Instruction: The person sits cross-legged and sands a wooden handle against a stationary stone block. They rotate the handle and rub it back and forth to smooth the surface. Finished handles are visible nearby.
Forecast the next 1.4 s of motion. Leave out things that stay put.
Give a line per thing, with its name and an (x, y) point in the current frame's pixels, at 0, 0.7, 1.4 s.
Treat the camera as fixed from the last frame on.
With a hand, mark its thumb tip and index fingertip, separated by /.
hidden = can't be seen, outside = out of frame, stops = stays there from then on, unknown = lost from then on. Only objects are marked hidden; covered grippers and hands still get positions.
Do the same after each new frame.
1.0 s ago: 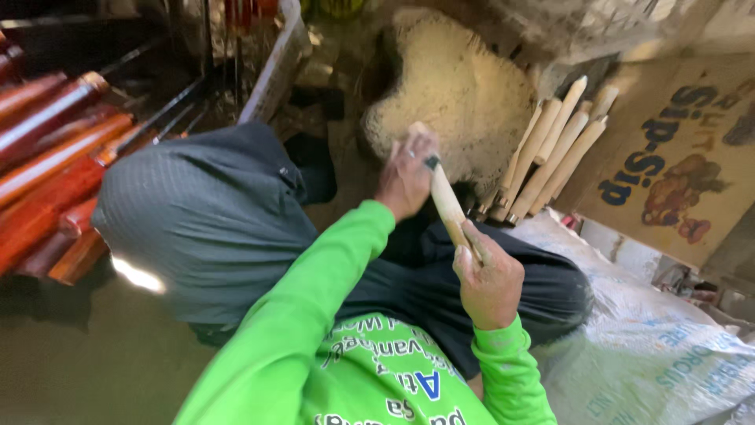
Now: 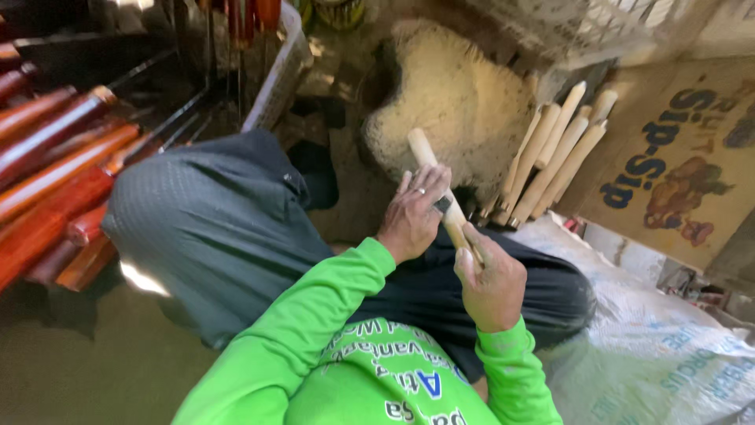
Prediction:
small dark piece of sandpaper: (442, 204) (435, 173) (427, 151)
left hand: (439, 192)/(448, 159) (437, 165)/(443, 138) (438, 141)/(437, 112)

